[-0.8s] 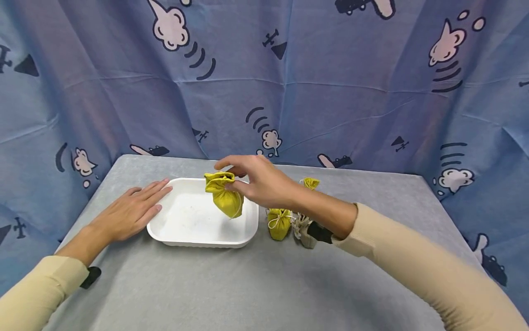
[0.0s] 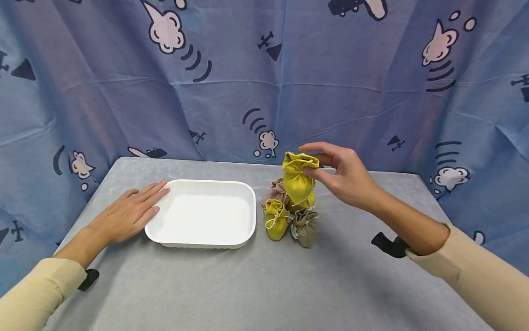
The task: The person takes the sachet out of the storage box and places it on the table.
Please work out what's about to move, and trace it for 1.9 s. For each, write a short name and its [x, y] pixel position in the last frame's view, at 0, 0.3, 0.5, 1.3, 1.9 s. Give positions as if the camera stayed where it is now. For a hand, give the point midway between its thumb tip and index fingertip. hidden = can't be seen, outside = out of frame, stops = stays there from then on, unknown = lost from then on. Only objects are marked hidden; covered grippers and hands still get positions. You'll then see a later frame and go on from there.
yellow drawstring sachet: [298, 179] [318, 183] [331, 188] [329, 209] [326, 213]
right hand: [309, 163] [332, 167] [343, 173] [338, 194] [335, 198]

